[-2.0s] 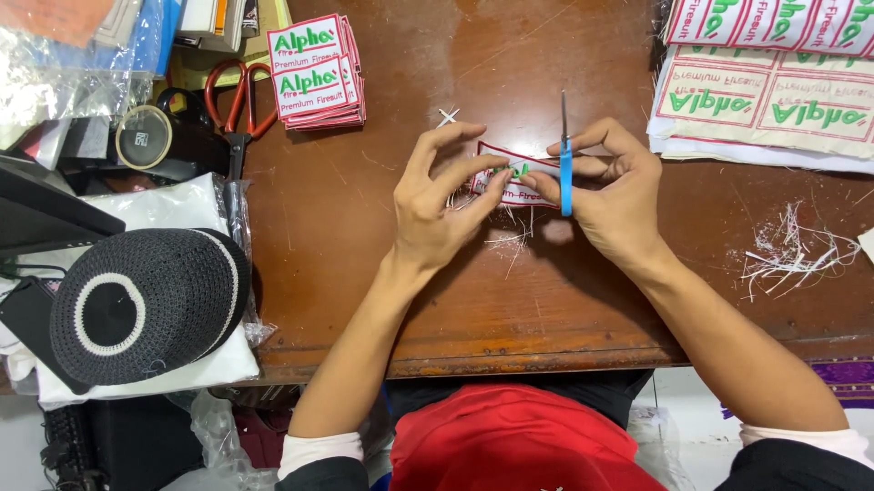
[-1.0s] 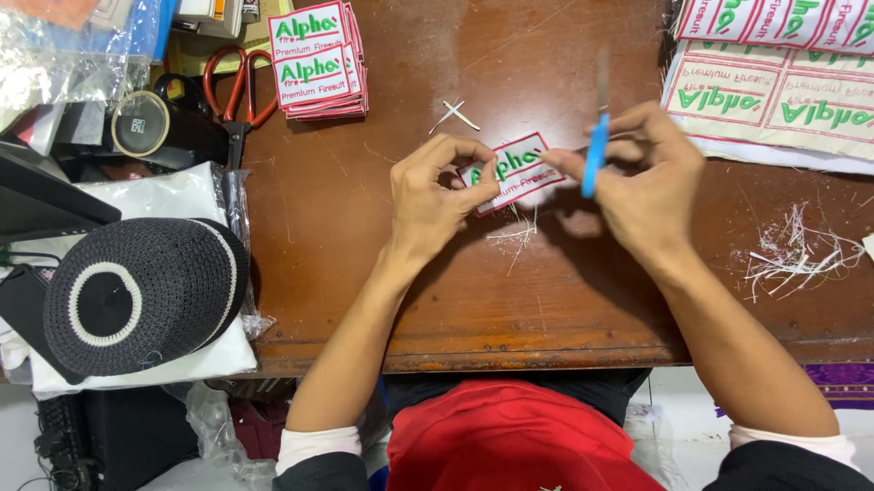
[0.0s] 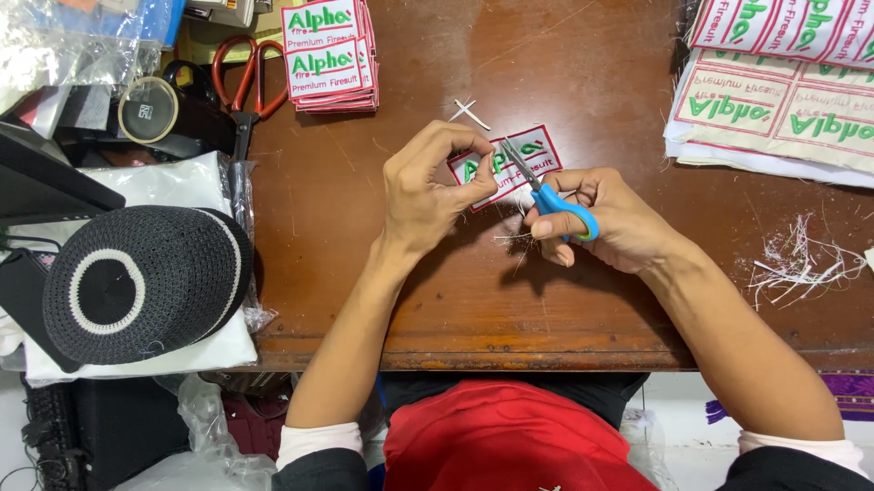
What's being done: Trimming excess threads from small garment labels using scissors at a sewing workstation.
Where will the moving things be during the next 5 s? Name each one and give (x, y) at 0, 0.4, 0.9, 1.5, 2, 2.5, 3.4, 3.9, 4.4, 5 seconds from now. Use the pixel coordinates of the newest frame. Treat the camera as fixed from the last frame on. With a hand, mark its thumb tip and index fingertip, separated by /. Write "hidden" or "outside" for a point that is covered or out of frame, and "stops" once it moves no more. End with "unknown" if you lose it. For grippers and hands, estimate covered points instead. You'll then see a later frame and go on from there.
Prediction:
white Alpha label with red border: (505, 166) (506, 167) (502, 157) (515, 139) (517, 137) (517, 137) (516, 132) (529, 162) (554, 151) (537, 156)
small blue-handled scissors: (544, 195) (544, 196) (546, 194) (526, 200) (529, 200) (527, 201) (526, 199) (627, 121) (643, 110) (629, 118)
left hand: (495, 152)/(489, 154) (497, 153)/(490, 153) (489, 148)/(484, 146) (489, 138)/(485, 129) (491, 139)/(485, 131) (490, 138)/(484, 131) (487, 138)/(481, 130) (503, 163)/(499, 155) (475, 159)/(486, 157) (515, 179)/(514, 144)
right hand: (530, 233)/(543, 226) (532, 235)/(542, 225) (529, 235)/(541, 223) (510, 231)/(516, 232) (519, 226)/(518, 231) (515, 232)/(511, 234) (508, 229)/(518, 231) (568, 140)/(615, 123) (585, 142)/(641, 126) (571, 148)/(616, 135)

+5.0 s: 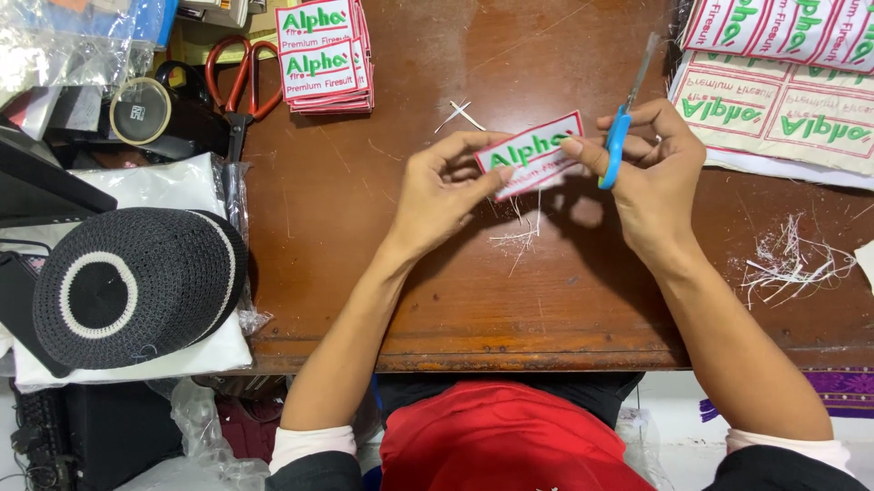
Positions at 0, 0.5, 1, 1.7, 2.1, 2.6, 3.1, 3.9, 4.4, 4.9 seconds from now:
white Alpha label with red border: (533, 155) (505, 142) (507, 144) (503, 149) (505, 147) (501, 148) (508, 153) (501, 148) (496, 150) (500, 158)
small blue-handled scissors: (623, 117) (537, 198) (533, 198) (523, 200) (520, 202) (522, 201) (532, 192) (527, 199) (521, 199) (521, 192)
left hand: (510, 178)/(510, 143) (494, 159)/(485, 120) (490, 162)/(486, 124) (484, 156)/(483, 127) (483, 152)/(476, 125) (483, 155)/(476, 127) (492, 160)/(488, 132) (490, 151)/(482, 125) stops
right hand: (566, 147)/(610, 134) (519, 244)/(531, 225) (516, 241)/(527, 226) (508, 246)/(516, 223) (507, 246)/(509, 217) (508, 243)/(513, 219) (512, 235)/(524, 209) (508, 239)/(517, 224) (503, 239)/(515, 226) (503, 227)/(513, 215)

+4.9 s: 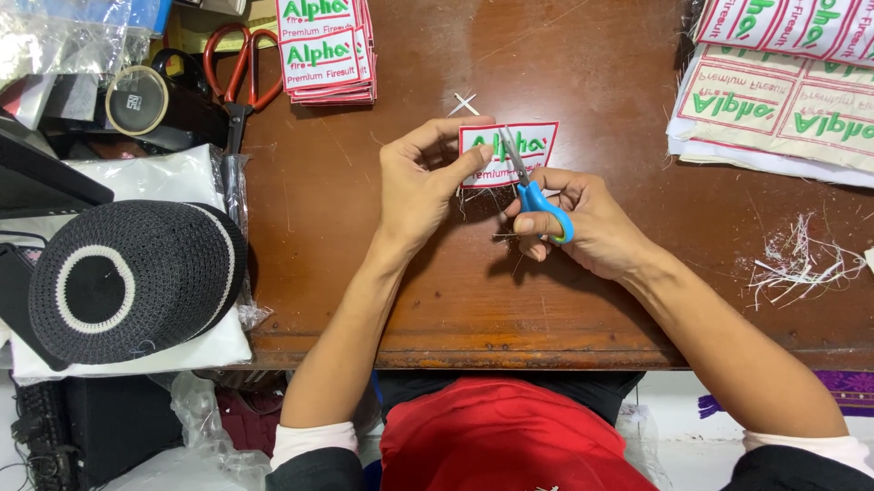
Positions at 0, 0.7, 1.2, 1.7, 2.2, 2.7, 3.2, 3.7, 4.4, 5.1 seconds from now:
white Alpha label with red border: (507, 154) (508, 140) (508, 138) (508, 141) (508, 142) (503, 141) (509, 141) (501, 127) (511, 130) (520, 146)
left hand: (501, 149)/(490, 117) (491, 139)/(479, 107) (485, 141)/(479, 112) (480, 144)/(479, 117) (479, 141)/(473, 117) (477, 143)/(468, 115) (480, 148)/(476, 119) (479, 131)/(470, 103) (487, 137)/(474, 113) (491, 143)/(483, 115)
right hand: (508, 225)/(518, 213) (510, 228)/(520, 215) (510, 236)/(520, 225) (504, 239)/(514, 224) stops

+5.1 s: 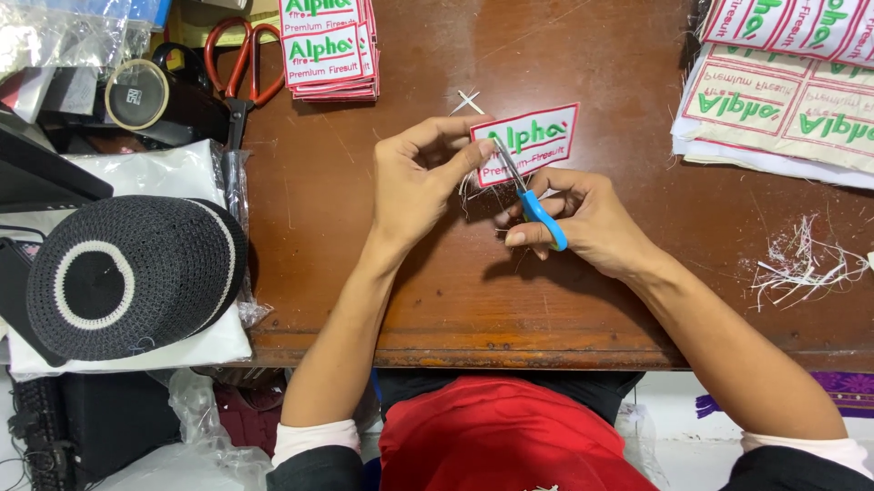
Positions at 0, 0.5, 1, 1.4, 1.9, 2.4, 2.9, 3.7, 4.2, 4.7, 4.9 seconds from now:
white Alpha label with red border: (524, 145) (511, 131) (524, 139) (516, 132) stops
small blue-handled scissors: (526, 198) (526, 198) (528, 200) (558, 178) (526, 203) stops
right hand: (507, 242)/(519, 217) (510, 245)/(518, 222) (509, 249)/(520, 219) (524, 222)/(534, 196) (509, 249)/(518, 228) (511, 249)/(519, 230) (510, 245)/(519, 230) stops

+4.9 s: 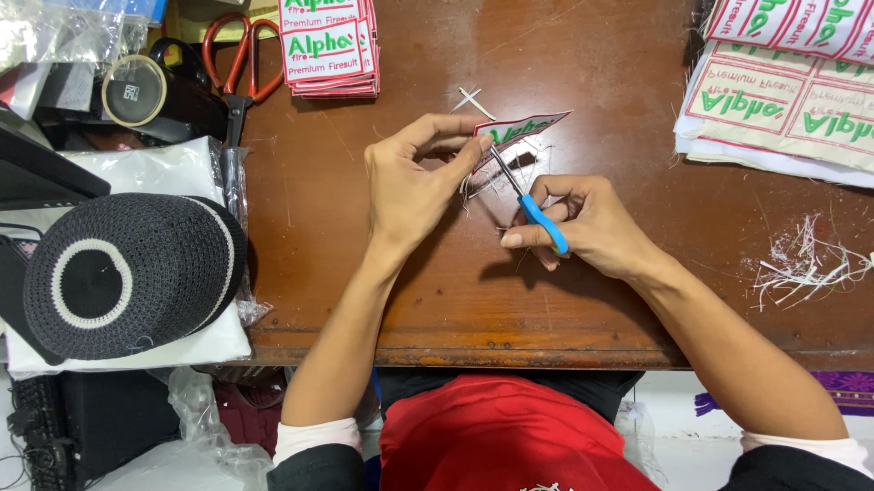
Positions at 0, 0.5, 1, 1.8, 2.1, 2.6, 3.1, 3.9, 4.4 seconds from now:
white Alpha label with red border: (518, 135) (515, 138) (509, 138) (514, 133) (518, 133) (521, 135) (519, 140) (518, 142) (500, 125)
left hand: (489, 138)/(483, 118) (484, 133)/(474, 111) (481, 136)/(469, 115) (487, 131)/(474, 108) (495, 136)/(485, 113) (492, 133)/(479, 115) (484, 134)/(471, 113) (483, 135)/(470, 113) (464, 126)/(446, 104)
right hand: (507, 243)/(519, 229) (497, 248)/(507, 219) (506, 245)/(517, 208) (505, 248)/(513, 226) (503, 246)/(513, 228) (495, 253)/(502, 215) (494, 240)/(516, 207) (493, 240)/(519, 205) (492, 253)/(531, 228)

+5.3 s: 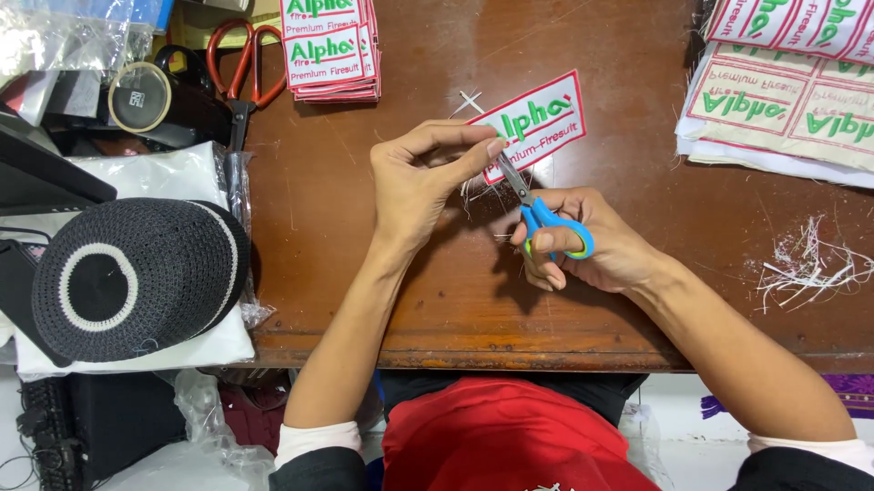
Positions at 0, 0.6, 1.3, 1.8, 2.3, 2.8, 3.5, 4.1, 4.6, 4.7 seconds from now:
white Alpha label with red border: (529, 127) (539, 121) (532, 112) (576, 118) (566, 124) (569, 184) (573, 191) (574, 180) stops
small blue-handled scissors: (533, 207) (536, 201) (573, 184) (672, 110) (663, 125) (593, 156) (593, 154) (602, 143) (611, 144) (610, 146)
left hand: (500, 148)/(486, 126) (499, 137)/(494, 129) (488, 130)/(486, 125) (501, 149)/(509, 150) (525, 170)/(489, 127) (530, 191)/(528, 179) (538, 186)/(537, 178) (524, 169)/(526, 160) (552, 191)/(534, 141) (548, 181)/(536, 150)
right hand: (531, 243)/(522, 242) (535, 229)/(520, 237) (536, 226)/(549, 196) (602, 126)/(657, 116) (593, 138)/(657, 133) (552, 189)/(598, 148) (550, 186)/(598, 150) (558, 169)/(607, 140) stops

